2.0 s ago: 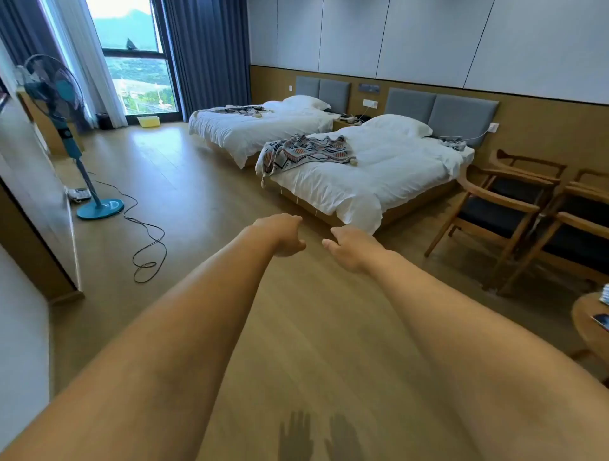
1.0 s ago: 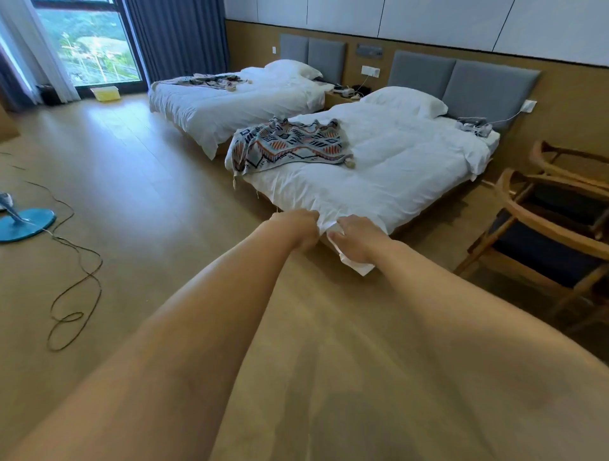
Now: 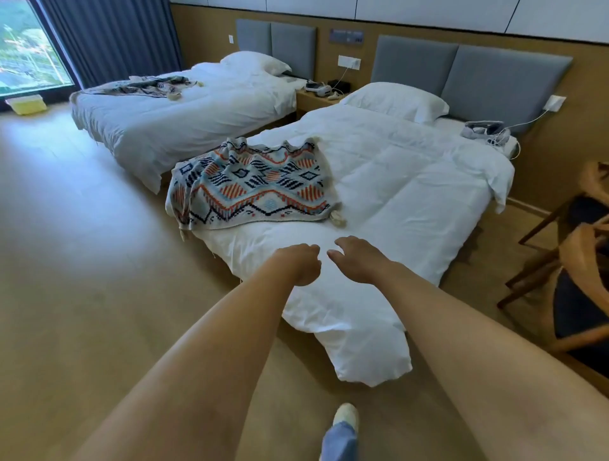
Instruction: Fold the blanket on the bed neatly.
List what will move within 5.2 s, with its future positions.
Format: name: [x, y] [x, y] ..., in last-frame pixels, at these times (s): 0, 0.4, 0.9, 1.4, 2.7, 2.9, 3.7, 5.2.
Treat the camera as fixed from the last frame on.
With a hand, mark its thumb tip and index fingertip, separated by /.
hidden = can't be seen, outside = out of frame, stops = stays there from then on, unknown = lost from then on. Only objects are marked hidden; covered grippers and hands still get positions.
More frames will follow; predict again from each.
patterned knit blanket with tassels: [252, 183] [252, 183] [252, 183] [261, 183] [289, 191] [297, 193] [318, 210] [311, 189]
left hand: [317, 258]/[314, 245] [337, 200]/[334, 186] [329, 189]/[323, 189] [343, 201]/[323, 200] [350, 235]/[354, 235] [367, 247]/[371, 245] [371, 288]/[366, 282] [386, 214]/[371, 208]
right hand: [330, 249]/[337, 241] [350, 188]/[353, 188] [339, 181]/[343, 185] [330, 188]/[336, 190] [376, 222]/[377, 222] [390, 231]/[391, 230] [391, 254]/[394, 254] [376, 196]/[376, 193]

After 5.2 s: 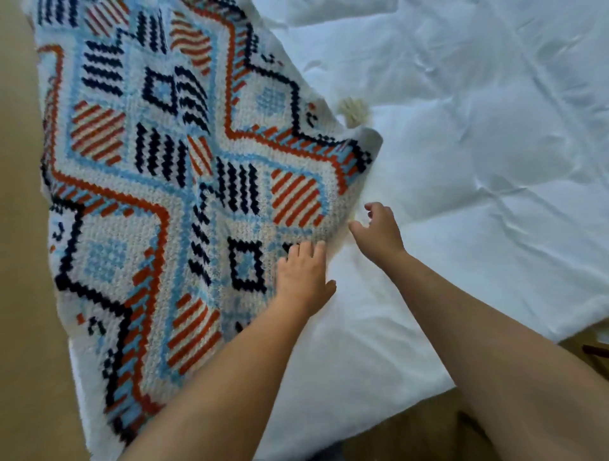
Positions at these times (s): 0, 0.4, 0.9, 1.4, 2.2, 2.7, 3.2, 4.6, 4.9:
patterned knit blanket with tassels: [176, 128] [192, 119] [230, 131] [229, 150] [210, 148] [198, 156] [198, 147] [176, 101] [176, 101]
left hand: [335, 278]/[319, 241] [302, 238]/[309, 246] [408, 270]/[417, 285] [366, 326]/[378, 297] [349, 357]/[361, 316] outside/[122, 429] outside outside outside
right hand: [351, 219]/[366, 204] [336, 167]/[348, 152] [464, 220]/[474, 226] [457, 268]/[477, 272] [442, 289]/[455, 257] [226, 425]/[196, 385] outside/[172, 453] outside outside

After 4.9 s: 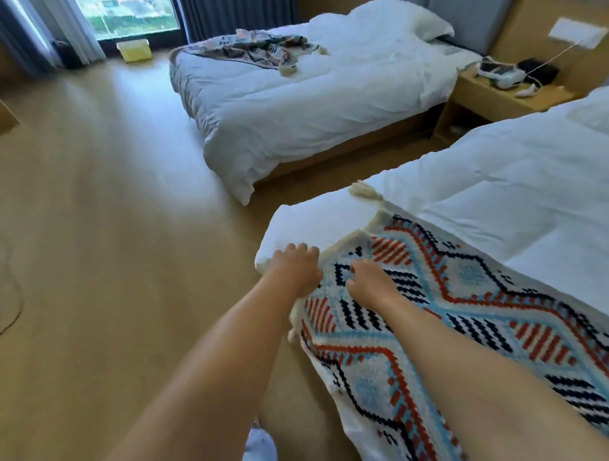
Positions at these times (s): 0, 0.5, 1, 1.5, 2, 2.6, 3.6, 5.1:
patterned knit blanket with tassels: [485, 366] [485, 366] [485, 366] [485, 366] [465, 349] [488, 275] [480, 290] [495, 303]
left hand: [320, 265]/[312, 251] [330, 184]/[335, 177] [351, 173]/[362, 171] [377, 207]/[393, 219] [408, 200]/[412, 210] [441, 135]/[447, 140] [355, 214]/[358, 221] [292, 230]/[307, 239]
right hand: [351, 276]/[351, 273] [357, 211]/[364, 210] [363, 202]/[376, 208] [344, 231]/[364, 245] [364, 233]/[369, 242] [410, 169]/[417, 173] [331, 223]/[336, 229] [278, 234]/[298, 248]

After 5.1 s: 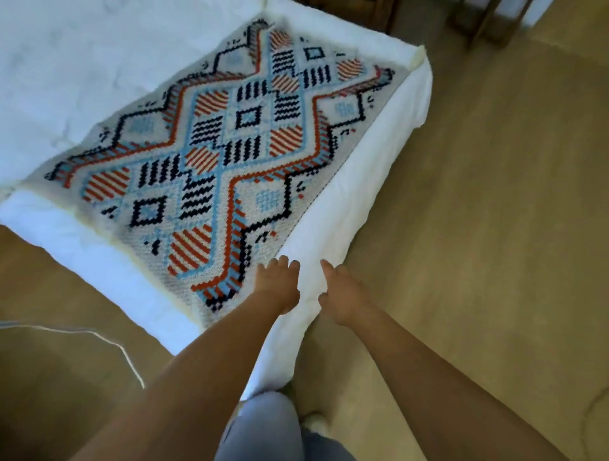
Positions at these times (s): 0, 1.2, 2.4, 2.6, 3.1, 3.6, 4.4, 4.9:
patterned knit blanket with tassels: [238, 128] [238, 128] [265, 119] [259, 121] [249, 127] [231, 163] [194, 205] [192, 196]
left hand: [292, 284]/[291, 263] [405, 67]/[388, 59] [383, 81]/[374, 84] [383, 96]/[378, 95] [337, 133]/[343, 135] [262, 222]/[275, 222] [210, 363]/[223, 367] [158, 275]/[153, 279]
right hand: [318, 288]/[322, 254] [423, 46]/[416, 34] [354, 64]/[354, 66] [343, 65]/[340, 66] [289, 97]/[291, 99] [218, 168]/[225, 165] [168, 291]/[174, 292] [142, 232]/[149, 234]

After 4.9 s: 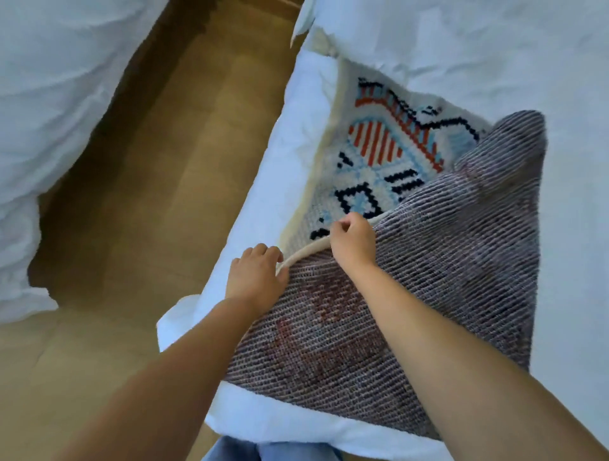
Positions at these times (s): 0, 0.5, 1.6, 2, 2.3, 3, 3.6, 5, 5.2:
patterned knit blanket with tassels: [404, 261] [429, 231] [449, 222] [418, 207] [415, 196] [411, 188] [408, 219] stops
left hand: [286, 263]/[280, 253] [413, 183]/[411, 188] [458, 100]/[452, 110] [344, 99]/[350, 66] [360, 93]/[371, 87] [299, 68]/[321, 60] [389, 97]/[382, 94] [401, 258]/[426, 256] [381, 325]/[414, 317]
right hand: [334, 220]/[334, 229] [437, 215]/[460, 212] [448, 149]/[451, 154] [330, 130]/[354, 132] [343, 124]/[345, 131] [326, 116]/[328, 119] [395, 114]/[397, 115] [433, 307]/[456, 325] [395, 377]/[420, 397]

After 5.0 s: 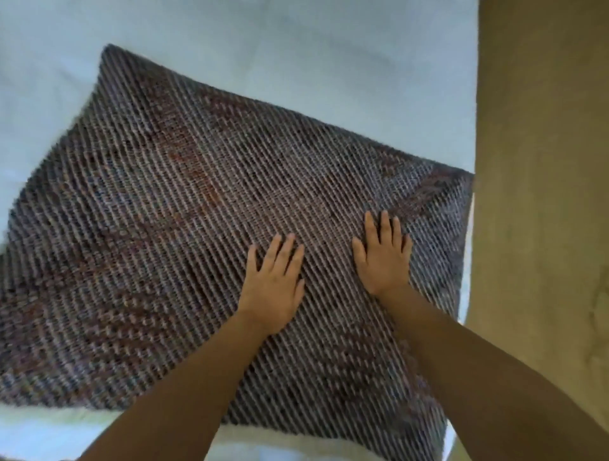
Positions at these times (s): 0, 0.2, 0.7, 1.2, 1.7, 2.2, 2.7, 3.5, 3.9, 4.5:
patterned knit blanket with tassels: [243, 252] [243, 252] [271, 265] [238, 264] [156, 270] [116, 259] [95, 246] [104, 231] [109, 223] [132, 231]
left hand: [306, 274]/[298, 238] [381, 304]/[366, 261] [447, 357]/[417, 308] [361, 328]/[362, 332] [143, 325]/[136, 320] outside outside outside outside [50, 227]/[50, 195]
right hand: [355, 238]/[368, 212] [416, 281]/[428, 256] [444, 251]/[443, 253] [393, 205]/[390, 205] [168, 136]/[200, 133] [79, 127]/[112, 131] [17, 246]/[19, 262] outside outside [86, 214]/[98, 198]

